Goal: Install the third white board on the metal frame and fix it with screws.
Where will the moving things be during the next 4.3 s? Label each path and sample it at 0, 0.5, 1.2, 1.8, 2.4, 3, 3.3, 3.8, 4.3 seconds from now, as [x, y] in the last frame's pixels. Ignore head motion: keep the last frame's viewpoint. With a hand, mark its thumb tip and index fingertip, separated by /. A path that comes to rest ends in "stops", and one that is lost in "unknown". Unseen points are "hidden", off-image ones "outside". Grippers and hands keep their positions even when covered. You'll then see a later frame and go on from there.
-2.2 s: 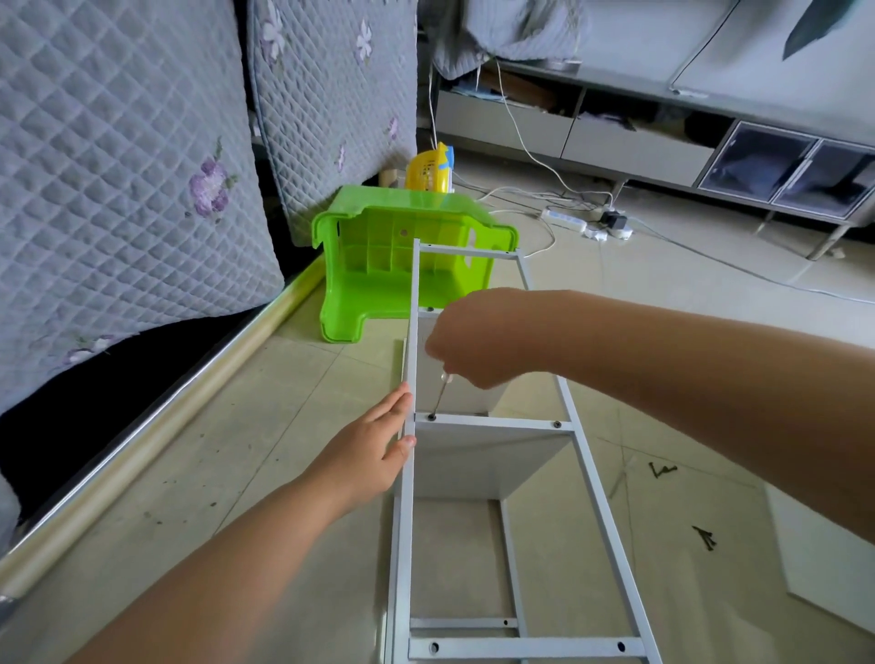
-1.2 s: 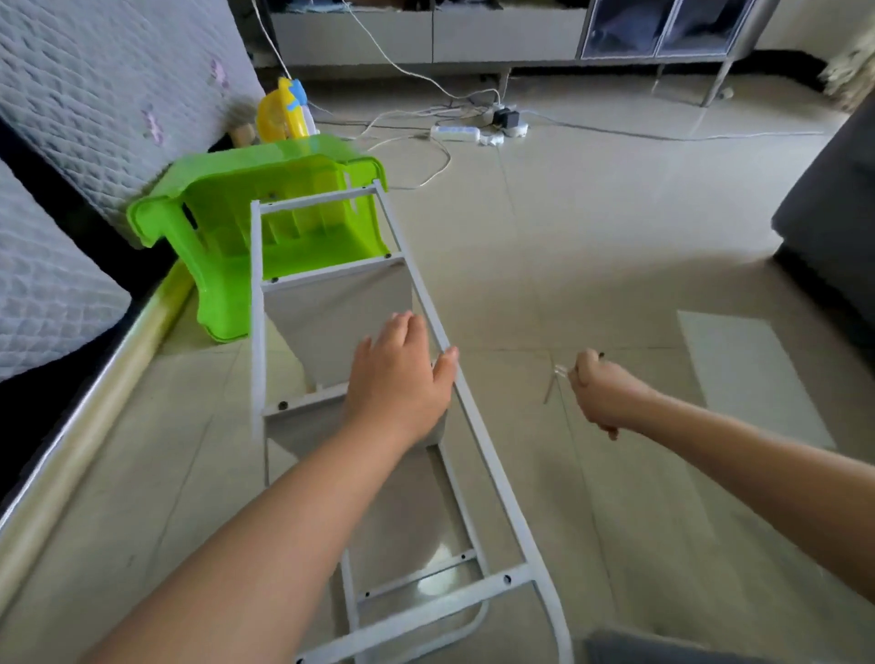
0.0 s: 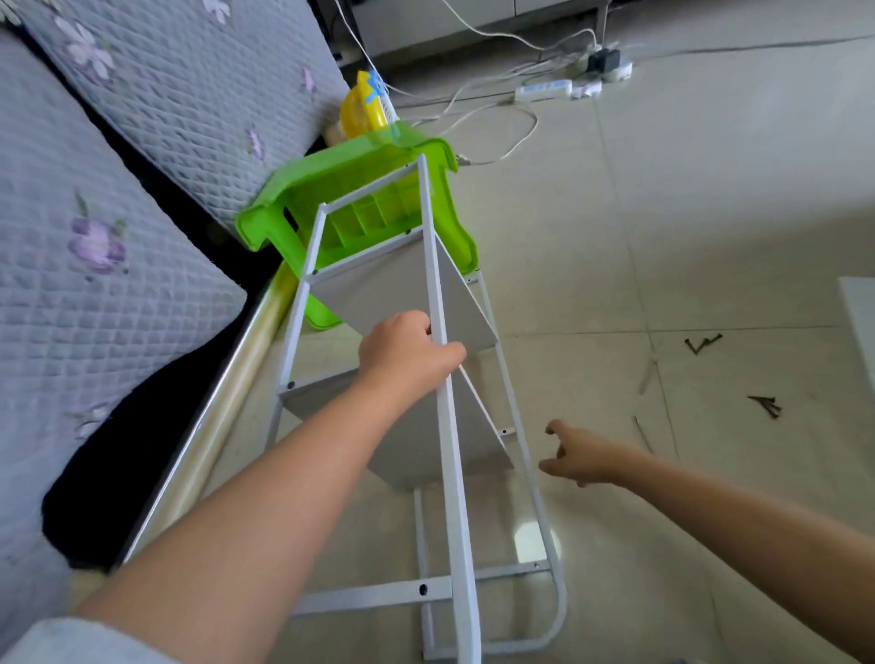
white metal rack frame: [424, 411] [443, 383] [446, 396] [454, 411] [453, 404] [447, 417] stops
white shelf board: [417, 438] [449, 432] [465, 424] [461, 423] [459, 424] [465, 431] [468, 431] stops
left hand: [451, 341]/[423, 347] [454, 379]/[467, 369] [499, 368]/[498, 363] [504, 355]/[485, 374] [486, 369]/[489, 369] [487, 354]/[492, 355] [481, 344]/[488, 339] [498, 363]/[485, 377] [496, 368]/[489, 363]
right hand: [538, 461]/[548, 429] [509, 442]/[516, 445] [517, 428]/[518, 433] [538, 423]/[516, 419] [513, 401]/[513, 400] [532, 395]/[509, 389] [582, 395]/[563, 389] [546, 385]/[530, 378] [629, 424]/[631, 420]

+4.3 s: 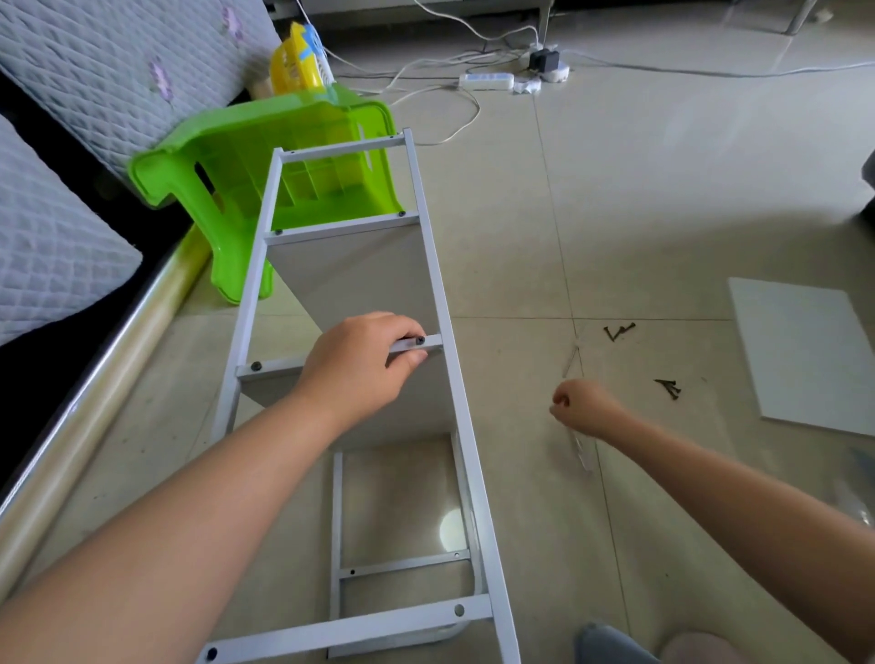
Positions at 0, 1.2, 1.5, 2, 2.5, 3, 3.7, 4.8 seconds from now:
white metal rack frame: [376, 383] [373, 334] [377, 333] [373, 334] [380, 327] stops
white shelf board: [396, 408] [386, 395] [381, 397] [378, 397] [381, 395] [381, 399] [381, 396] [381, 404]
clear-handled screwdriver: [578, 446] [437, 256] [434, 259] [416, 260] [413, 256] [424, 259] [407, 257] [387, 276]
black screw: [420, 341] [420, 341] [409, 321] [411, 323] [408, 317] [411, 321] stops
left hand: [427, 338]/[421, 334] [353, 382]/[337, 344] [364, 327]/[345, 278] [354, 333]/[359, 273] [366, 310]/[356, 268] [366, 309]/[356, 276] [361, 322]/[359, 277] [368, 316]/[354, 279]
right hand: [553, 403]/[555, 400] [445, 198]/[455, 217] [440, 201]/[451, 218] [403, 218]/[420, 226] [392, 226]/[433, 226] [408, 223]/[427, 227] [397, 213]/[416, 215] [377, 240]/[383, 246]

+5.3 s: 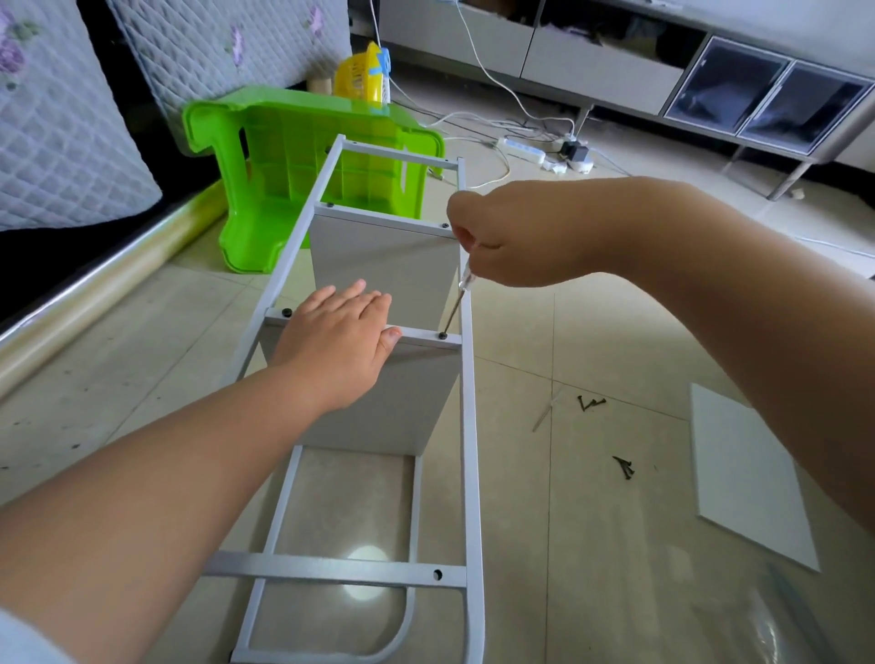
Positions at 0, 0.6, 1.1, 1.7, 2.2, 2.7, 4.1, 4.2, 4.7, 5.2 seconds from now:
white metal rack frame: [402, 335] [400, 341] [401, 354] [400, 353] [408, 355] stops
white shelf board: [380, 404] [375, 404] [374, 419] [381, 420] stops
clear-handled screwdriver: [463, 286] [462, 285] [467, 296] [478, 303] [468, 316] [470, 305] [465, 322] [464, 328] [472, 325] [466, 329]
black screw: [442, 335] [443, 341] [444, 354] [447, 353] [450, 356] stops
left hand: [394, 316]/[389, 279] [404, 335]/[396, 321] [399, 351]/[393, 336] [383, 376]/[377, 367] [394, 361]/[382, 362] [390, 383]/[377, 381] [377, 392]/[369, 383] [376, 403]/[372, 386] [403, 350]/[382, 353] [404, 352]/[385, 357]
right hand: [466, 242]/[477, 238] [434, 229]/[491, 252] [451, 264]/[497, 272] [481, 277]/[495, 271] [450, 254]/[489, 279] [454, 258]/[489, 274] [462, 286]/[473, 286] [447, 282]/[481, 290] [476, 272]/[512, 290] [461, 266]/[483, 294]

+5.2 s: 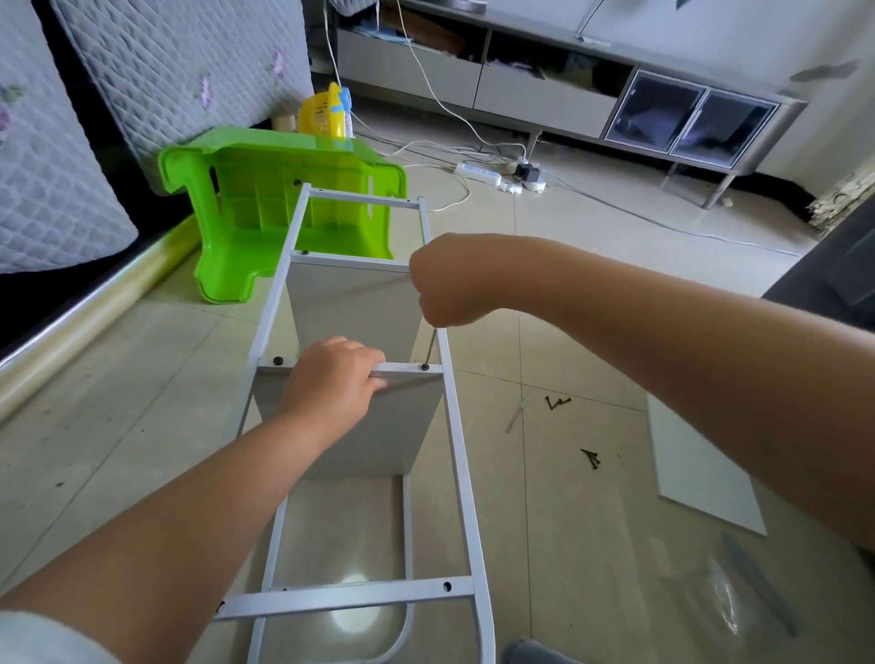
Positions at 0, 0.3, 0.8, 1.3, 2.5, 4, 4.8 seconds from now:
white metal rack frame: [387, 370] [383, 370] [388, 371] [377, 384] [373, 362] [324, 386] [324, 372]
white shelf board: [368, 431] [363, 430] [367, 429] [368, 418] [339, 380] [298, 409] [344, 392]
clear-handled screwdriver: [433, 337] [451, 328] [439, 328] [525, 295] [494, 465] stops
left hand: [382, 364]/[365, 369] [368, 394]/[364, 387] [371, 394]/[372, 383] [425, 310]/[403, 318] [434, 334]/[423, 322] [399, 366]/[412, 374] [313, 310]/[320, 301]
right hand: [426, 285]/[445, 306] [454, 308]/[463, 307] [426, 279]/[457, 293] [552, 280]/[539, 299] [451, 469]/[450, 453] [396, 471]/[391, 447] [420, 420]/[426, 427]

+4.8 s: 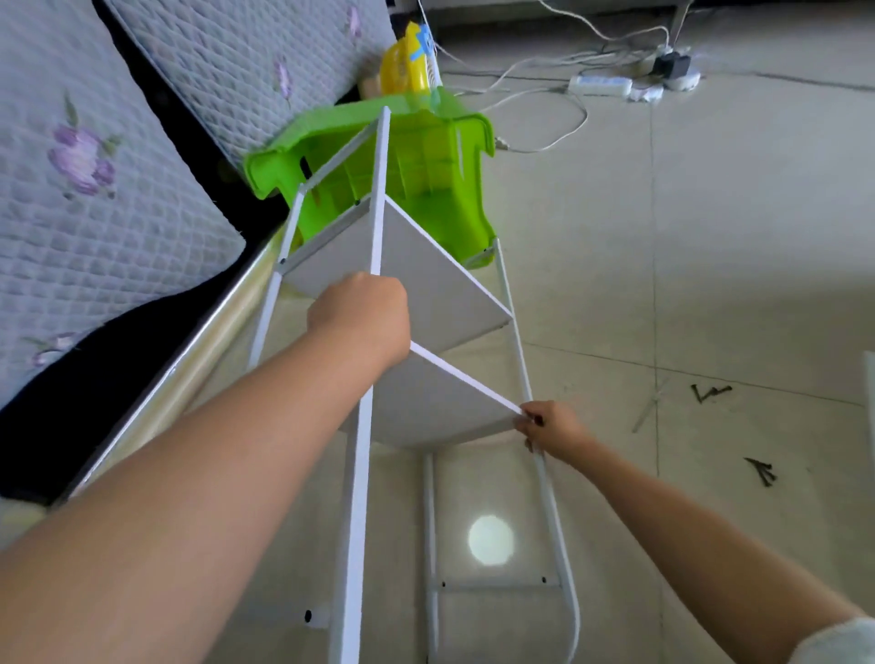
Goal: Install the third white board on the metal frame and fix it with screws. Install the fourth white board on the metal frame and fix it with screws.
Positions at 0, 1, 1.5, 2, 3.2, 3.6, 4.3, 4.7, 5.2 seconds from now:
white metal rack frame: [403, 383] [443, 433] [440, 427] [434, 432] [448, 393] [454, 371] [408, 353] [416, 362] [427, 377]
white shelf board: [427, 404] [448, 453] [409, 460] [412, 465] [428, 430] [433, 430] [416, 421] [419, 428] [433, 432]
left hand: [373, 331]/[384, 314] [333, 458]/[333, 432] [580, 385]/[541, 396] [553, 400]/[542, 405] [454, 348]/[457, 344] [402, 343]/[413, 338] [355, 362]/[357, 347] [343, 376]/[327, 372] [431, 376]/[403, 373]
right hand: [519, 423]/[525, 435] [556, 399]/[555, 405] [617, 423]/[600, 425] [597, 461]/[586, 451] [516, 393]/[518, 394] [516, 332]/[520, 333] [461, 336]/[470, 337] [467, 359]/[456, 340] [561, 288]/[510, 274]

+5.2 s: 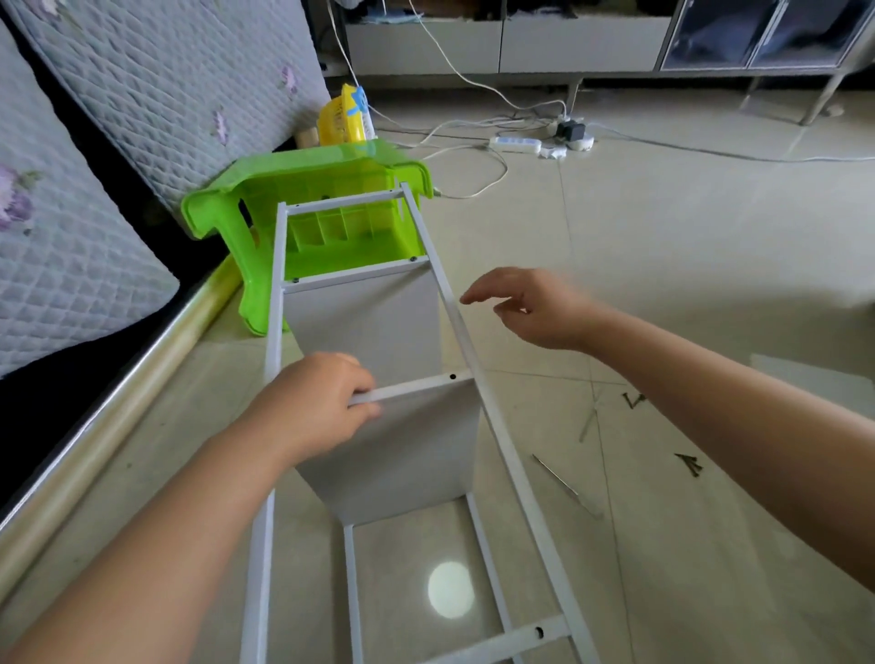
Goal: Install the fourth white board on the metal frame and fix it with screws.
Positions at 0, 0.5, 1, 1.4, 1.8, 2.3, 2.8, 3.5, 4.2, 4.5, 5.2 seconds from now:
white metal rack frame: [390, 397] [391, 402] [397, 406] [395, 409] [382, 419] [373, 405] [372, 405] [388, 418] [385, 416] [376, 402] [397, 348]
white shelf board: [399, 452] [402, 454] [397, 462] [397, 465] [341, 432] [341, 432] [341, 432] [398, 477] [388, 463] [381, 446] [402, 396]
black screw: [689, 464] [689, 464] [689, 464] [689, 464] [689, 464] [687, 457] [615, 393] [463, 258] [417, 256] [396, 243] [434, 217]
left hand: [395, 393]/[366, 396] [411, 399]/[386, 403] [405, 405]/[362, 412] [414, 407]/[373, 415] [516, 336]/[480, 311] [496, 353]/[472, 298] [506, 350]/[476, 300] [421, 418]/[391, 416] [370, 439]/[334, 439] [364, 424]/[325, 422] [385, 371]/[367, 367]
right hand: [508, 305]/[461, 295] [469, 351]/[477, 368] [483, 374]/[487, 383] [496, 368]/[486, 385] [607, 372]/[592, 382] [689, 475]/[682, 476] [682, 473]/[675, 472] [477, 258]/[462, 251] [418, 260]/[413, 264] [399, 244]/[391, 251] [442, 219]/[432, 225]

